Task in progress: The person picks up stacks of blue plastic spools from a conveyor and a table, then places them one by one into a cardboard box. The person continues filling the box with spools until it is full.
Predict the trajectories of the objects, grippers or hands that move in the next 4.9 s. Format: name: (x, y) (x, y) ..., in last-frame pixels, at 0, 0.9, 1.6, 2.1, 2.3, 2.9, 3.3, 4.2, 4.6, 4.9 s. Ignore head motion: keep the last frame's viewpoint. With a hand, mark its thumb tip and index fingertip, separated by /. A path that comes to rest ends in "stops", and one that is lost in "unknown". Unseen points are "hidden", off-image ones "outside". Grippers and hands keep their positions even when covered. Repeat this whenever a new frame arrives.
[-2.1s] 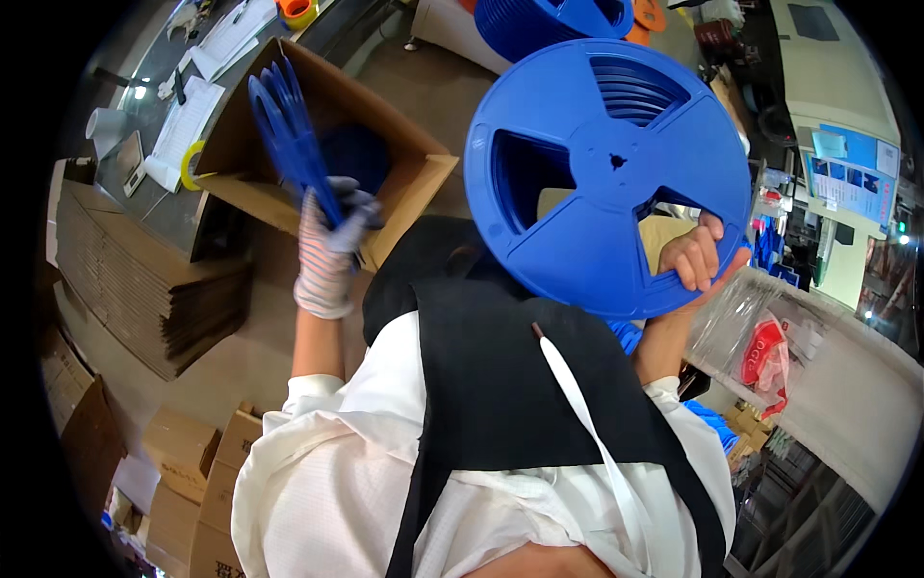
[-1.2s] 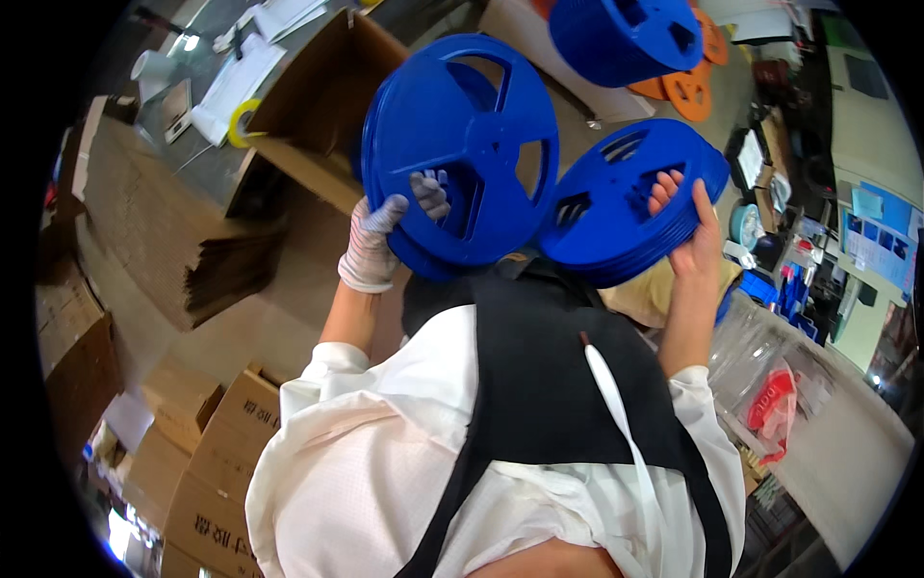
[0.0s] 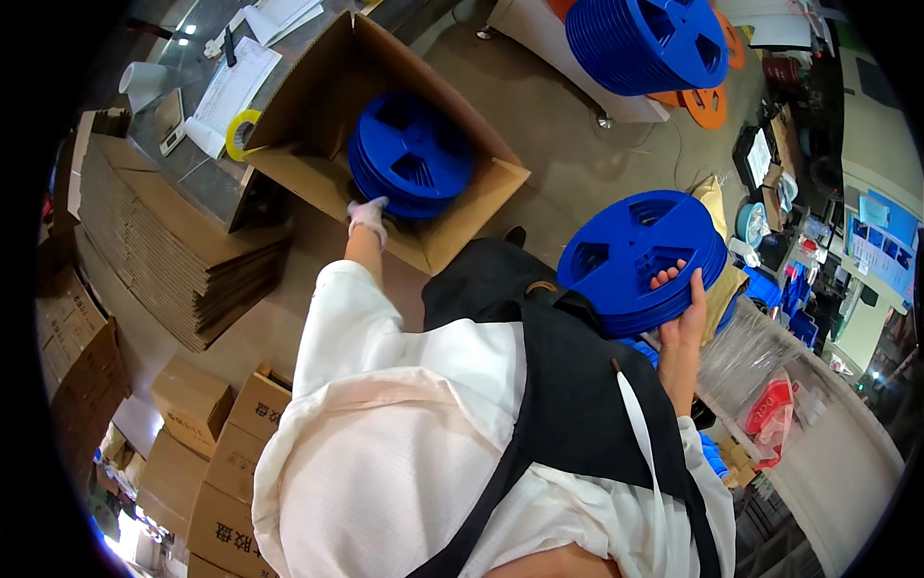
small bunch of blue spools: (411, 152) (462, 225) (462, 225) (462, 225) (462, 225) (462, 225) (462, 225) (462, 225) (462, 225) hidden
stack of blue spools: (641, 260) (670, 232) (697, 252) (678, 216) (664, 213) (666, 240) (687, 263) (648, 216) (660, 229) (534, 204)
left hand: (384, 198)/(357, 203) (532, 231)/(565, 223) (486, 244)/(492, 210) (450, 206)/(435, 179) (496, 227)/(474, 196) (531, 249)/(536, 233) (378, 221)/(382, 201) (517, 263)/(533, 238) (537, 271)/(554, 245) (459, 212)/(465, 187)
right hand: (698, 268)/(680, 259) (792, 283)/(769, 257) (743, 262)/(726, 249) (768, 295)/(764, 261) (770, 283)/(760, 247) (756, 219)/(724, 203) (741, 267)/(727, 255) (754, 279)/(741, 257) (769, 249)/(747, 224) (745, 233)/(724, 215)

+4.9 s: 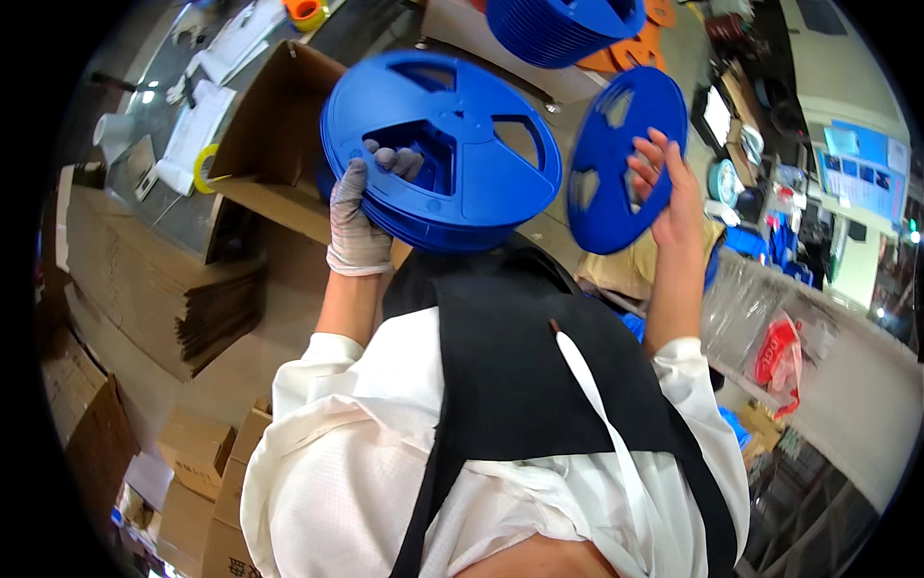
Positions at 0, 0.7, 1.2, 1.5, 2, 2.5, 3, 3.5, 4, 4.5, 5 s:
stack of blue spools: (440, 152) (340, 165) (328, 151) (316, 150) (311, 166) (284, 189) (302, 215) (353, 215) (353, 177) (351, 142) (394, 128)
left hand: (369, 168)/(377, 151) (298, 214)/(306, 185) (228, 271)/(239, 259) (215, 306)/(222, 290) (225, 353)/(230, 337) (233, 359)/(238, 338) (279, 317)/(293, 274) (393, 268)/(378, 194) (340, 239)/(339, 203) (307, 271)/(290, 234) (321, 255)/(313, 200)
right hand: (676, 144)/(654, 136) (725, 218)/(703, 189) (738, 229)/(729, 206) (738, 221)/(726, 196) (741, 211)/(723, 183) (739, 215)/(726, 189) (746, 184)/(711, 140) (419, 249)/(410, 194) (418, 274)/(399, 257) (452, 288)/(433, 262) (441, 284)/(413, 259)

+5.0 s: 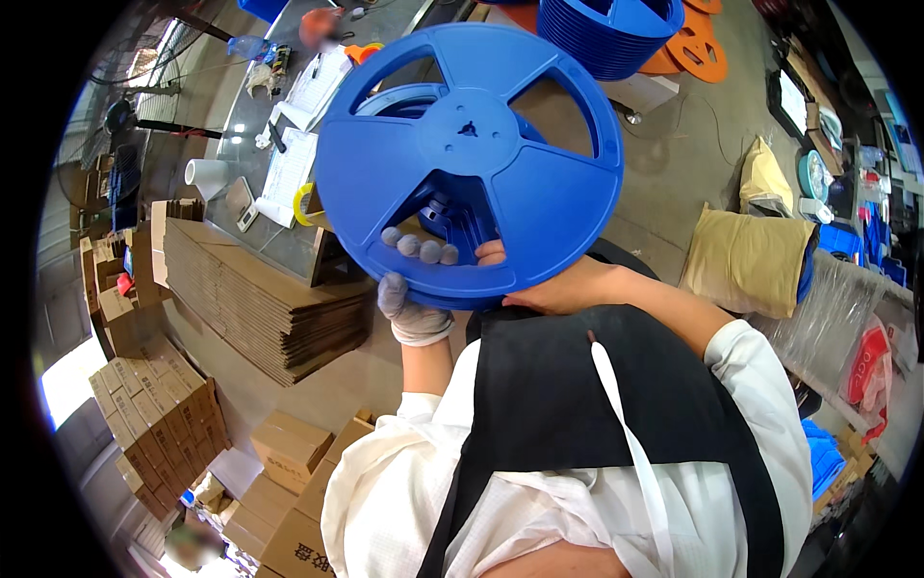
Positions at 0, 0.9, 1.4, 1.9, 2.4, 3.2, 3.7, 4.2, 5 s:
stack of blue spools: (468, 162) (476, 207) (449, 234) (431, 208) (430, 195) (457, 196) stops
single blue spool: hidden hidden (500, 154) (491, 140) (590, 223) (606, 247) (660, 201) (825, 236) (831, 175)
left hand: (395, 281)/(387, 237) (435, 194)/(443, 187) (431, 208)/(442, 203) (437, 206)/(445, 197) (422, 207)/(412, 206) (454, 253)/(435, 263) (508, 214)/(502, 205) (760, 212)/(759, 186) (828, 162)/(839, 185)
right hand: (510, 304)/(481, 282) (508, 244)/(504, 194) (533, 203)/(513, 182) (547, 209)/(516, 200) (646, 236)/(621, 201) (645, 271)/(636, 245) (750, 245)/(720, 245) (827, 326)/(826, 287) (835, 271)/(855, 252)

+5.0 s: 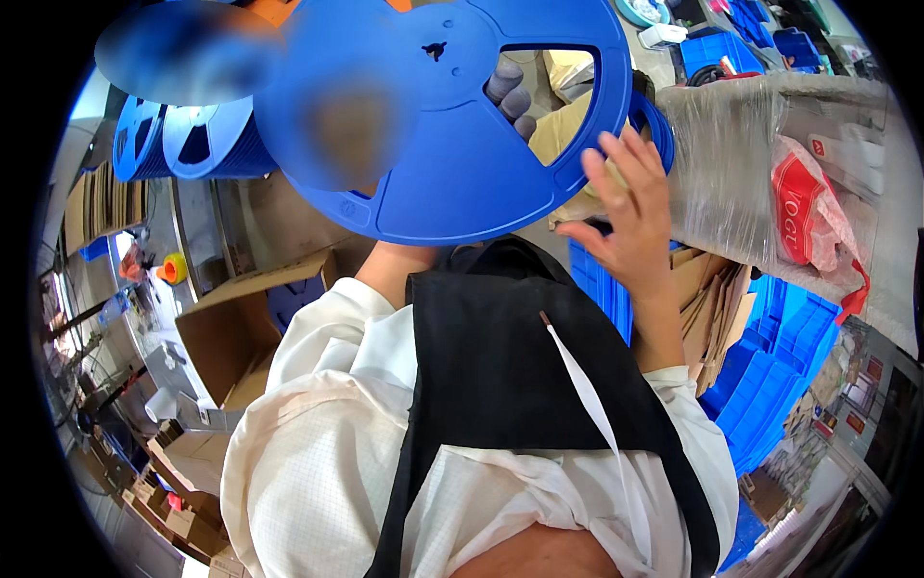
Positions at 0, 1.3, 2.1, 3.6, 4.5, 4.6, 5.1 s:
single blue spool: (440, 87) (556, 60) (667, 131) hidden hidden hidden hidden
tall stack of blue spools: (217, 137) (217, 137) (217, 137) (217, 137) (251, 96) (254, 95) (225, 109)
left hand: (399, 90)/(494, 67) (581, 103)/(580, 99) (486, 91)/(483, 87) (325, 269)/(310, 265) (341, 282)/(338, 288) (336, 280)/(333, 285) (311, 330)/(307, 328)
right hand: (562, 221)/(587, 157) (584, 80)/(576, 73) (702, 141)/(697, 140) (405, 100)/(387, 80) (315, 75)/(312, 73) (313, 79)/(313, 77) (276, 147)/(269, 134)

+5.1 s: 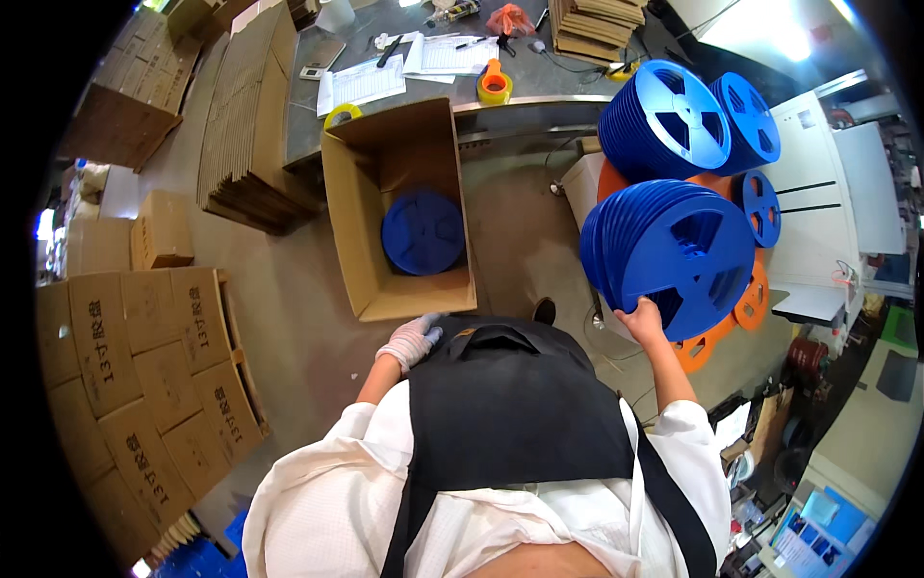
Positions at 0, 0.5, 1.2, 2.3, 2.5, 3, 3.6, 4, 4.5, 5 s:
tall stack of blue spools: (668, 257) (490, 219) (459, 222) (469, 229) (472, 228) (476, 229) (509, 226) (490, 228) (490, 237) (495, 226)
small bunch of blue spools: hidden hidden hidden (261, 251) (270, 250) (292, 246) (406, 231) (273, 236) (271, 240) (249, 244)
left hand: (439, 330)/(436, 313) (352, 266)/(352, 247) (422, 252)/(408, 184) (257, 268)/(292, 230) (266, 265)/(302, 229) (296, 242)/(322, 227) (409, 262)/(417, 223) (274, 255)/(324, 223) (269, 257)/(309, 227) (262, 267)/(296, 227)
right hand: (618, 312)/(630, 300) (597, 279)/(571, 261) (495, 266)/(480, 254) (492, 231)/(464, 224) (503, 236)/(474, 229) (550, 286)/(518, 270) (400, 253)/(403, 240) (489, 239)/(464, 245) (562, 264)/(511, 259) (600, 281)/(533, 265)

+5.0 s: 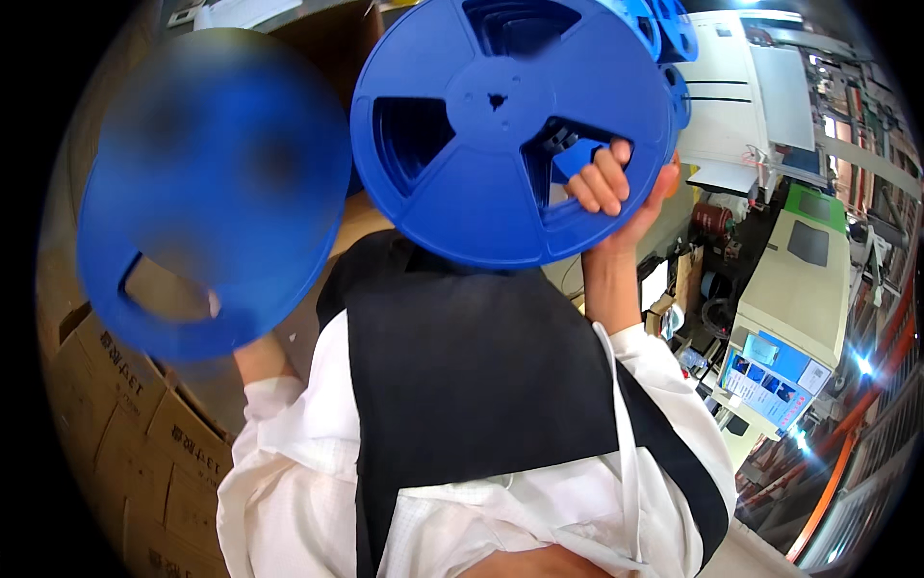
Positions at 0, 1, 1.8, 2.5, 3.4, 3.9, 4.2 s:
tall stack of blue spools: (513, 118) (480, 134) (507, 156) (515, 161) (490, 130) (455, 102) (455, 110)
small bunch of blue spools: (214, 195) (233, 201) (251, 170) (310, 170) (314, 149) (314, 149) hidden
left hand: (236, 230)/(265, 154) (246, 235)/(279, 175) (238, 208)/(295, 162) (282, 160)/(310, 145) (272, 183)/(274, 175) (423, 130)/(388, 89) (257, 164)/(322, 124)
right hand: (682, 171)/(629, 157) (539, 129)/(513, 137) (585, 148)/(562, 153) (588, 165)/(567, 166) (655, 175)/(608, 168) (596, 118)/(523, 104) (502, 115)/(489, 114)

